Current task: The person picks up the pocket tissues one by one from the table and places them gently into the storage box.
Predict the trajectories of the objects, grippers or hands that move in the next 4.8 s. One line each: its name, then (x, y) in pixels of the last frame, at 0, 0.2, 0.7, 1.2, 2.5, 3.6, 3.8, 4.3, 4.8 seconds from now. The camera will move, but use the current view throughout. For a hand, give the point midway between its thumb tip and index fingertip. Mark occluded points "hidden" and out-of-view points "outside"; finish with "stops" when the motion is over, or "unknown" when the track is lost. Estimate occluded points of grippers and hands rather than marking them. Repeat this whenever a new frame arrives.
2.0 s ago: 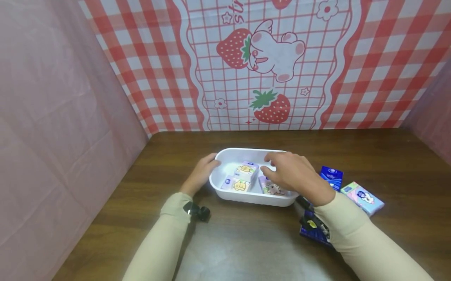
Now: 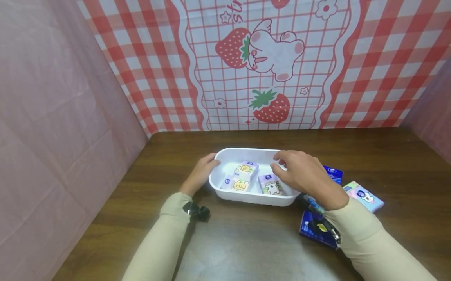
right hand: (276, 163) (277, 162) (279, 161) (282, 161) (288, 161) (296, 161) (298, 162) (303, 162) (306, 161)

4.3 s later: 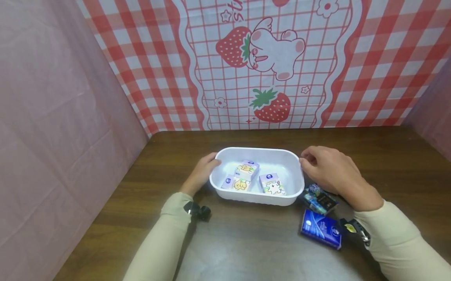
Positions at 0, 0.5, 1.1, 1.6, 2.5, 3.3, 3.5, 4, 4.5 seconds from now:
right hand: (304, 161) (307, 160) (310, 160) (313, 162) (318, 160) (323, 161) (324, 162) (327, 164) (327, 166)

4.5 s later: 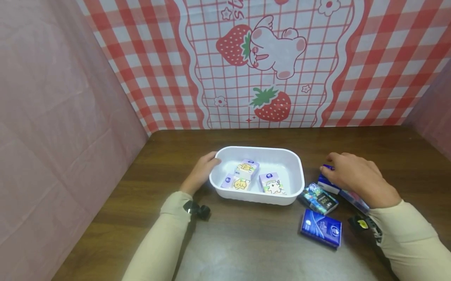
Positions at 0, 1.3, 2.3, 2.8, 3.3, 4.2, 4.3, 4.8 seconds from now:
dark blue pocket tissue pack: (327, 179) (326, 172) stops

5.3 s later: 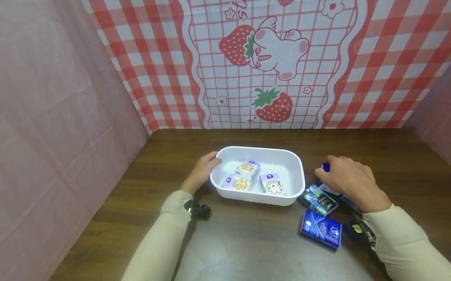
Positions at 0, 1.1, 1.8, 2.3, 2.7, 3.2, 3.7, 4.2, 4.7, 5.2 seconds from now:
dark blue pocket tissue pack: (327, 169) (327, 169) (327, 167) (326, 166) (326, 166) (325, 165) (324, 164) (324, 163) (324, 161) (322, 159)
right hand: (324, 168) (325, 166) (325, 165) (325, 163) (325, 161) (324, 159) (323, 157) (323, 156) (323, 153) (323, 151)

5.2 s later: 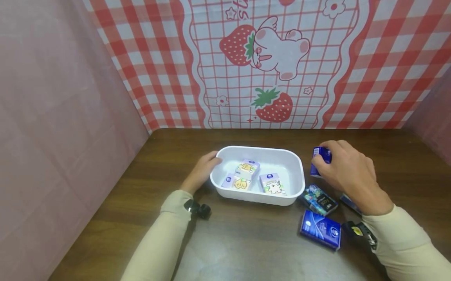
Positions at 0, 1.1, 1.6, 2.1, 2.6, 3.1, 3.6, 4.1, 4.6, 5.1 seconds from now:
dark blue pocket tissue pack: (322, 159) (318, 158) (317, 158) (314, 156) (307, 155) (300, 156) (295, 156) (290, 159) (289, 161) (287, 164)
right hand: (323, 152) (318, 149) (317, 149) (315, 146) (307, 146) (301, 146) (295, 147) (290, 150) (289, 153) (287, 157)

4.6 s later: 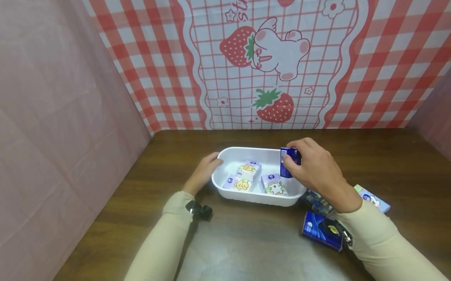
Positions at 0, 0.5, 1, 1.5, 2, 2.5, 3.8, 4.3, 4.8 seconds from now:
dark blue pocket tissue pack: (290, 162) (288, 165) (286, 168) (285, 171) (288, 171) stops
right hand: (289, 153) (288, 157) (287, 160) (287, 162) (286, 162) (287, 162) (296, 161) (298, 164) (302, 167)

